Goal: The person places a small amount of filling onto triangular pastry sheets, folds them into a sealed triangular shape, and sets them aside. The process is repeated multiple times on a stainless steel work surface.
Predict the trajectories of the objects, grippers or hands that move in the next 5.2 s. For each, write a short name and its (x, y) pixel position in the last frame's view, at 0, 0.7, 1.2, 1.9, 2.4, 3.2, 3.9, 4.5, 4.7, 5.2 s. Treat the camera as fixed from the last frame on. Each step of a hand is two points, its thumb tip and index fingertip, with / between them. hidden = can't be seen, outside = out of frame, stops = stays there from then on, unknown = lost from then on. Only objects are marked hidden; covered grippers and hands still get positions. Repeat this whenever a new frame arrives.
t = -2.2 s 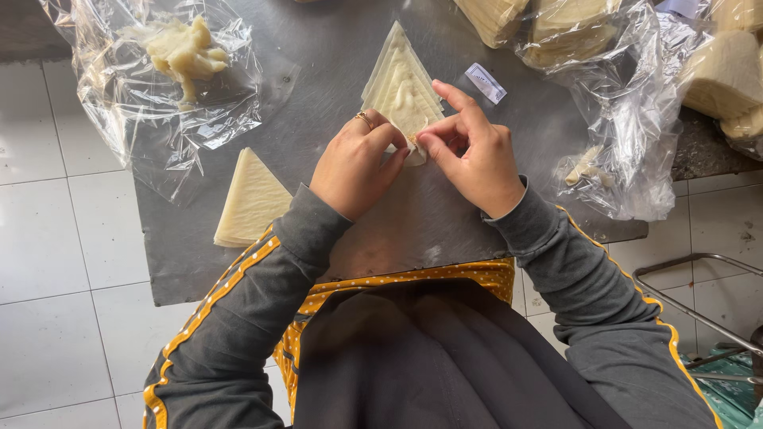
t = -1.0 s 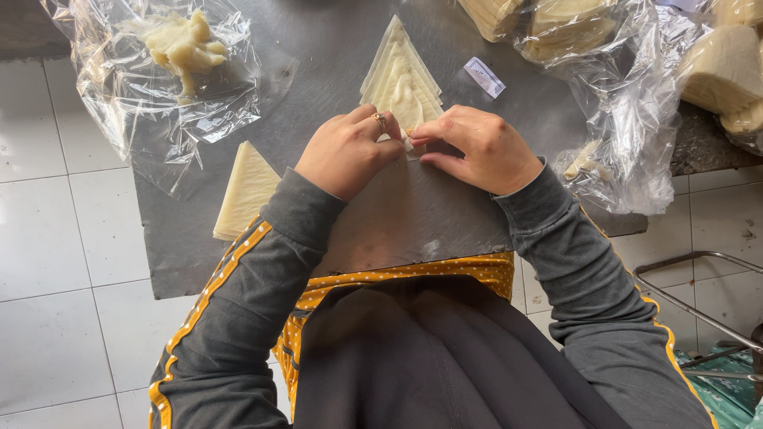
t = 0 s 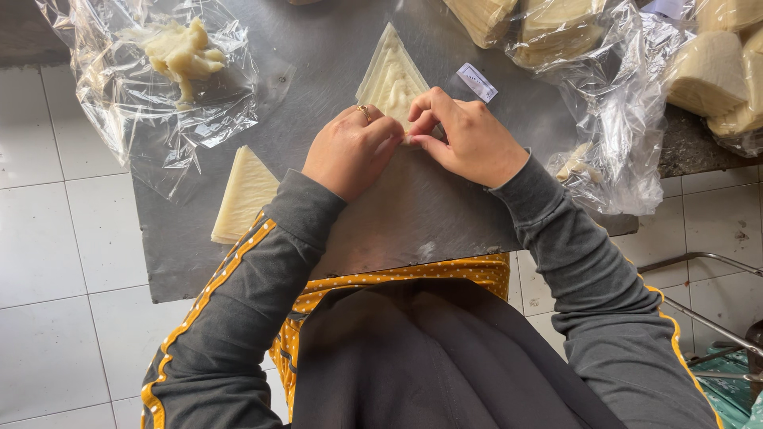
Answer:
left hand: (394, 140)/(394, 138) (394, 136)/(394, 133) (387, 139)/(396, 137) (390, 131)/(392, 136) (392, 127)/(390, 130) (387, 126)/(389, 129) (390, 127)/(384, 128) (387, 133)/(387, 128) (391, 130)/(384, 127) (391, 122)/(384, 121)
right hand: (414, 139)/(420, 114) (399, 136)/(405, 97) (402, 133)/(406, 116) (410, 129)/(422, 107) (410, 127)/(425, 98) (409, 138)/(414, 111) (410, 136)/(411, 117) (408, 125)/(413, 100) (408, 121)/(420, 90) (407, 128)/(412, 107)

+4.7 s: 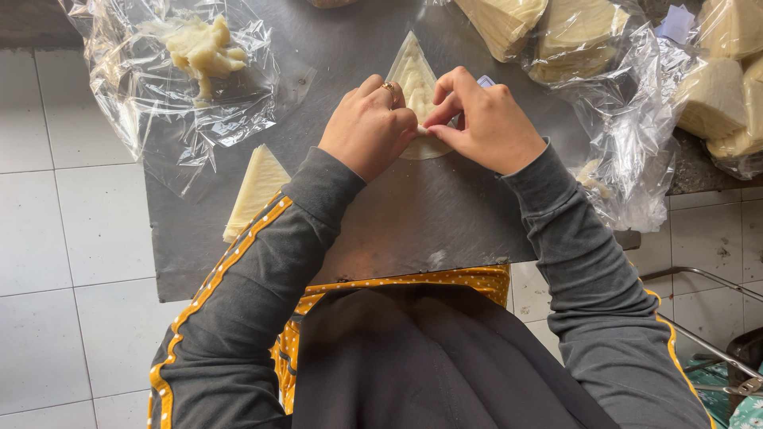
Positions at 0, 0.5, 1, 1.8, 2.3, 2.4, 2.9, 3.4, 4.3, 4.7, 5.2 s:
triangular pastry sheet: (417, 99) (418, 97) (417, 95) (417, 91) (416, 88) (416, 89) (415, 84) (413, 80) (407, 83) (408, 78) (408, 74)
left hand: (413, 135)/(406, 132) (413, 127)/(406, 126) (411, 125)/(405, 127) (409, 120)/(401, 123) (410, 118)/(405, 110) (411, 116)/(403, 114) (403, 108)/(398, 112) (404, 103)/(396, 106) (382, 103)/(392, 107) (384, 114)/(397, 115) (385, 115)/(391, 119)
right hand: (430, 127)/(446, 98) (430, 134)/(438, 114) (431, 120)/(447, 97) (425, 116)/(440, 96) (424, 116)/(439, 102) (425, 113)/(437, 100) (423, 112)/(436, 96) (418, 108)/(428, 93) (419, 95)/(423, 76) (419, 85)/(428, 45) (415, 71)/(439, 53)

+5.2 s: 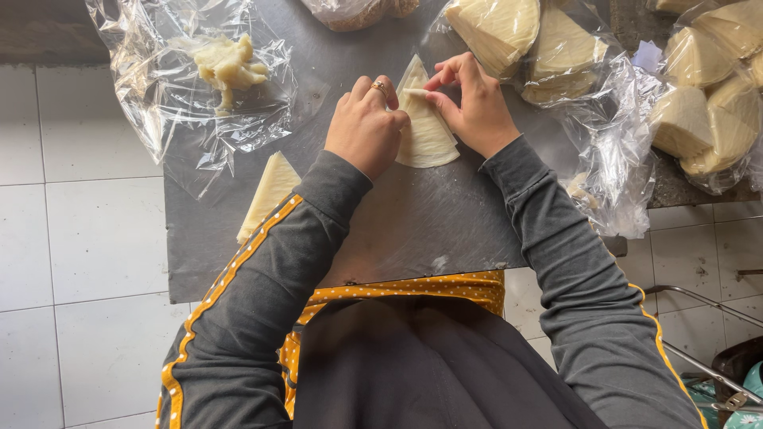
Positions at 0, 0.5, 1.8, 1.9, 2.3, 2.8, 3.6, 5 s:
triangular pastry sheet: (416, 92) (416, 91) (704, 229) (692, 221) (618, 188) (618, 188) hidden hidden
left hand: (396, 127)/(400, 131) (397, 131)/(400, 133) (403, 121)/(423, 116) (423, 137)/(443, 130) (663, 367)/(651, 333) unknown
right hand: (424, 88)/(447, 72) (426, 86)/(449, 62) (709, 254)/(749, 251) (698, 242)/(736, 240) (688, 218)/(719, 215) (735, 284)/outside (453, 161)/(447, 131) (471, 160)/(474, 124)

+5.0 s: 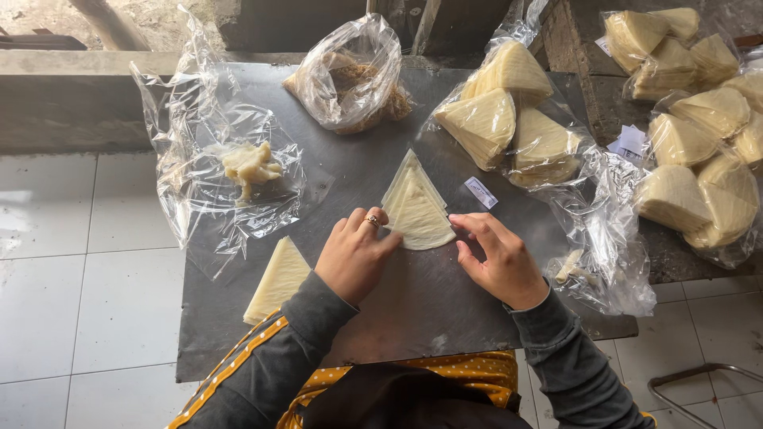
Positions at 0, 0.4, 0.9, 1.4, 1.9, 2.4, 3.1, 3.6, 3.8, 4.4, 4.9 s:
small folded paper label scoop: (480, 192) (480, 192) (465, 186) (355, 94) (339, 88) (360, 106) (418, 223) (410, 221) (410, 220) (412, 218) (422, 215)
portion of brown crumbly filling: hidden hidden hidden hidden (340, 88) (359, 104) (417, 230) (409, 233) stops
left hand: (379, 248)/(397, 235) (380, 249)/(392, 241) (416, 295)/(418, 284) (425, 324)/(433, 316) (423, 317)/(434, 311) (420, 313)/(428, 307) (412, 318)/(414, 313) stops
right hand: (459, 243)/(456, 215) (510, 204)/(520, 193) (471, 192)/(481, 187) (367, 93)/(364, 85) (345, 90)/(342, 79) (372, 108)/(371, 95) (442, 224)/(430, 214) (439, 233)/(421, 215) (438, 233)/(421, 213) (435, 232)/(420, 213) (449, 224)/(433, 205)

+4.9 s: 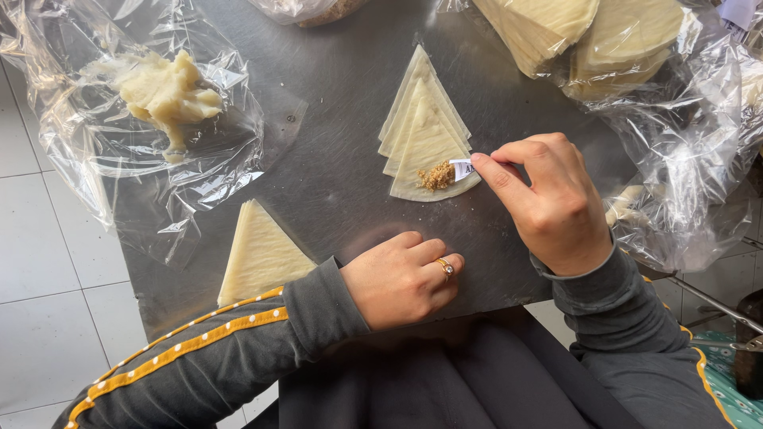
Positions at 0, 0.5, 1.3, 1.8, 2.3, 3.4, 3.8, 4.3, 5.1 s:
small folded paper label scoop: (461, 169) (509, 141) (513, 122) stops
left hand: (436, 296)/(440, 285) (430, 283)/(441, 270) (407, 226)/(407, 209) (407, 226)/(405, 212) (407, 225)/(404, 214) (406, 224)/(402, 215) (406, 223)/(403, 212) (402, 207)/(394, 192) (403, 191)/(389, 194)
right hand: (496, 178)/(477, 153) (531, 146)/(526, 126) (476, 180)/(467, 135) (448, 189)/(461, 140) (444, 190)/(459, 132) (438, 190)/(450, 131) (444, 182)/(454, 130) (460, 177)/(471, 138) (471, 183)/(487, 135)

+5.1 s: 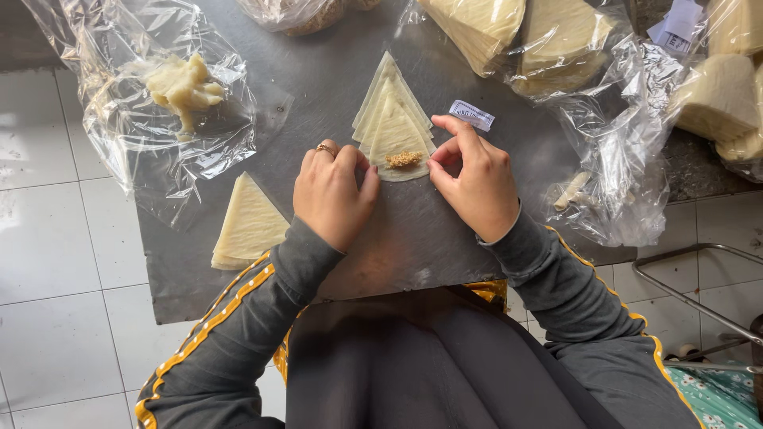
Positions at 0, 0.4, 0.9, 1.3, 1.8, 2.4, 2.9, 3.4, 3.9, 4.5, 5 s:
triangular pastry sheet: (397, 139) (398, 143) (394, 140) (393, 140) (393, 139) (392, 135) (392, 132) (391, 130) stops
left hand: (372, 168)/(359, 170) (388, 172)/(379, 171) (385, 174)/(386, 171) (389, 184)/(391, 173) (379, 185)/(387, 173) (376, 174)/(380, 167) (388, 171)/(386, 164) (389, 163)/(388, 157) (389, 174)/(393, 167) (382, 162)/(388, 154) (385, 158)/(388, 157)
right hand: (430, 161)/(436, 116) (422, 163)/(439, 103) (416, 160)/(425, 104) (412, 171)/(410, 117) (420, 180)/(403, 129) (415, 182)/(395, 142) (416, 173)/(398, 134) (412, 165)/(400, 132) (413, 168)/(401, 137) (412, 159)/(398, 120) (409, 157)/(397, 114)

